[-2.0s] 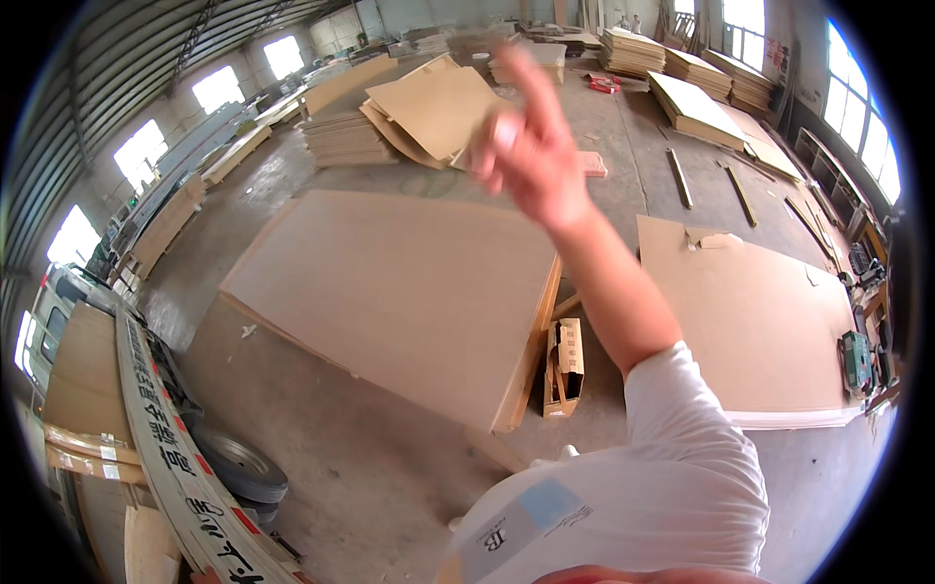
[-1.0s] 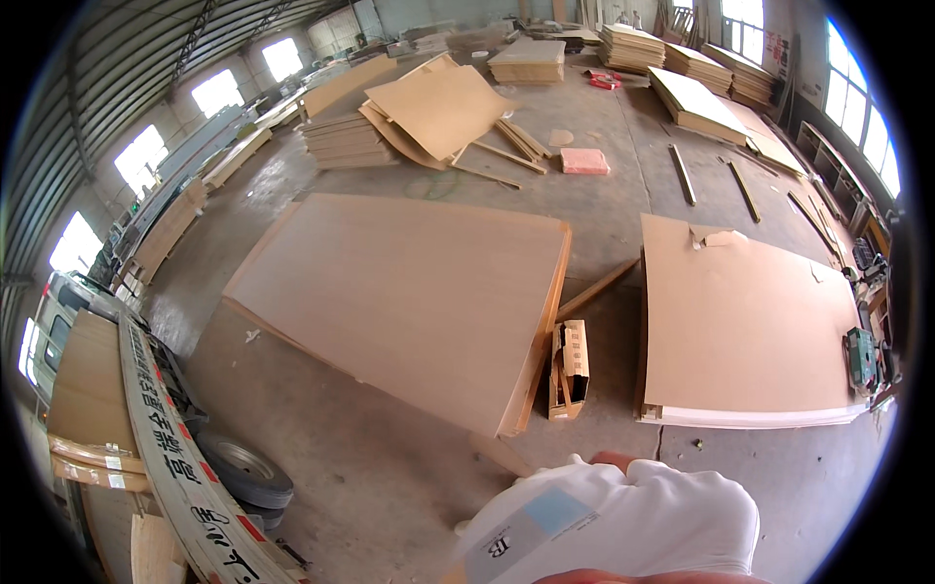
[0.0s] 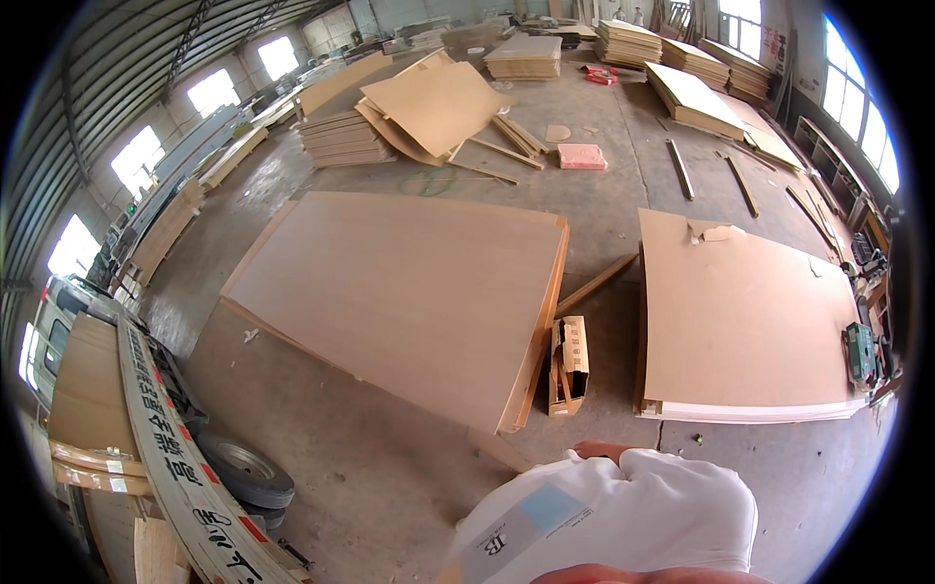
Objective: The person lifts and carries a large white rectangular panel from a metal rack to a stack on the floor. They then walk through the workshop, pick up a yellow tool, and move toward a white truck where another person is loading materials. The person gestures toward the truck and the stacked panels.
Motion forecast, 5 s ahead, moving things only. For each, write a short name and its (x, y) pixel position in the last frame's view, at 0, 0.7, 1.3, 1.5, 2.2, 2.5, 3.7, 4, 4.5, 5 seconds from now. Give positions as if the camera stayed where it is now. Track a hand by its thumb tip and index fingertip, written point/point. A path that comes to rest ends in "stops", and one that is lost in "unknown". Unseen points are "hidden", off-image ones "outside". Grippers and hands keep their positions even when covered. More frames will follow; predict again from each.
right hand: (572, 458)/(568, 457) (569, 456)/(566, 454) (684, 388)/(686, 391) (633, 428)/(635, 436) (564, 452)/(563, 452) (551, 455)/(544, 453) (383, 426)/(385, 426) (352, 412)/(354, 411) (338, 450)/(340, 451) (367, 425)/(372, 419)

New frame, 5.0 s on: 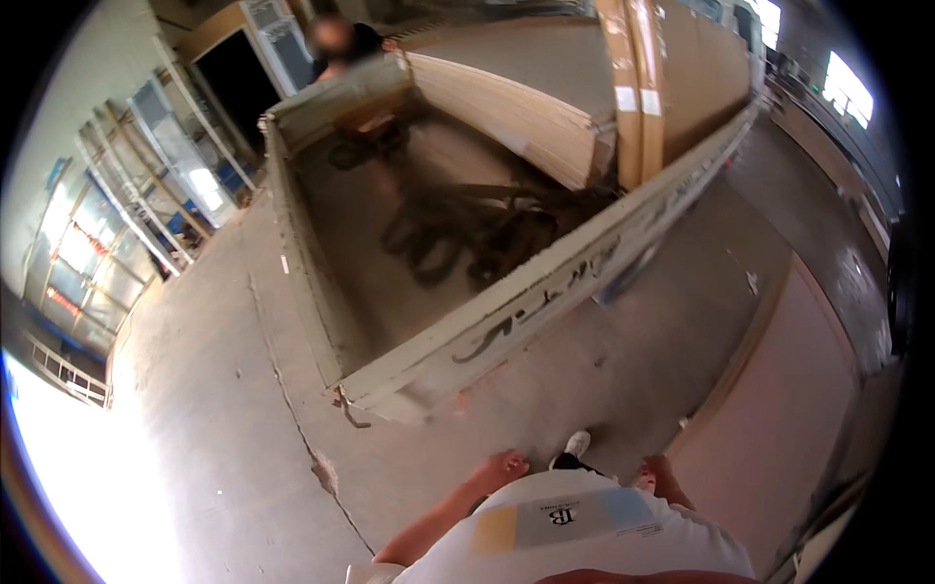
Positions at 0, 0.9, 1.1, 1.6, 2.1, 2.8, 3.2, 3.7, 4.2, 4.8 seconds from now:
left hand: (525, 468)/(523, 460) (463, 471)/(463, 472) (480, 491)/(481, 491) (464, 544)/(466, 541) (429, 539)/(433, 535) (340, 504)/(346, 501) (284, 462)/(289, 464) (244, 390)/(246, 393) (228, 299)/(229, 300) (234, 258)/(235, 260)
right hand: (643, 460)/(645, 465) (620, 503)/(617, 505) (613, 504)/(615, 504) (613, 478)/(613, 483) (595, 522)/(598, 525) (446, 499)/(448, 495) (342, 420)/(348, 423) (352, 396)/(356, 394) (304, 333)/(306, 332) (297, 221)/(297, 226)

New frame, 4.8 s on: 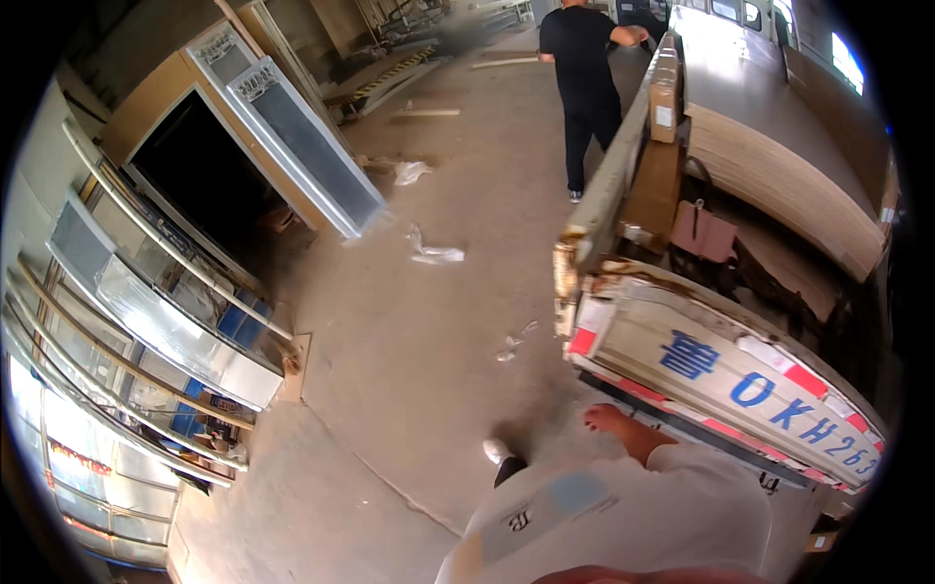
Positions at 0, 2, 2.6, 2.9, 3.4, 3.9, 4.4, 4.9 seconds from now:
left hand: (469, 530)/(471, 530) (462, 190)/(461, 193) (522, 164)/(521, 165) (548, 150)/(548, 151) (546, 166)/(545, 166) (556, 169)/(559, 170) (535, 170)/(535, 171) (541, 164)/(542, 164)
right hand: (585, 420)/(586, 426) (550, 159)/(551, 163) (613, 76)/(612, 79) (651, 63)/(654, 69) (706, 113)/(710, 125) (702, 114)/(704, 124) (668, 97)/(672, 104) (667, 106)/(668, 115)

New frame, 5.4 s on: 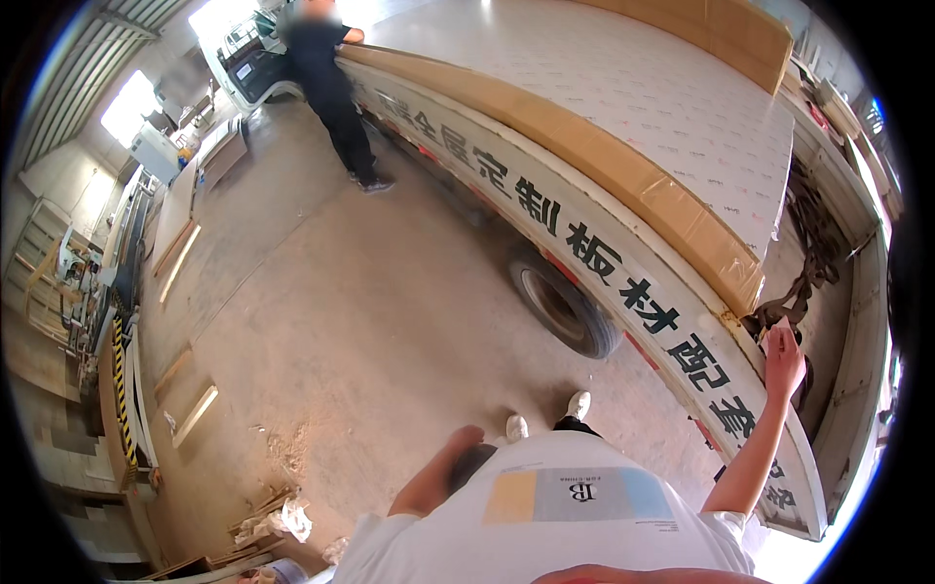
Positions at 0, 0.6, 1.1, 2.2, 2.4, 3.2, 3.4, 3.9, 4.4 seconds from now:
left hand: (484, 446)/(479, 439) (480, 445)/(475, 442) (475, 440)/(470, 438) (479, 440)/(476, 438) (472, 442)/(466, 441) (777, 377)/(776, 373) (791, 351)/(791, 347) (782, 349)/(780, 346) (776, 355)/(779, 351)
right hand: (778, 329)/(777, 335) (774, 328)/(777, 334) (777, 331)/(779, 335) (777, 335)/(780, 334) (770, 319)/(772, 332) (815, 343)/(815, 344) (781, 369)/(783, 370) (772, 368)/(769, 373) (777, 366)/(775, 370)

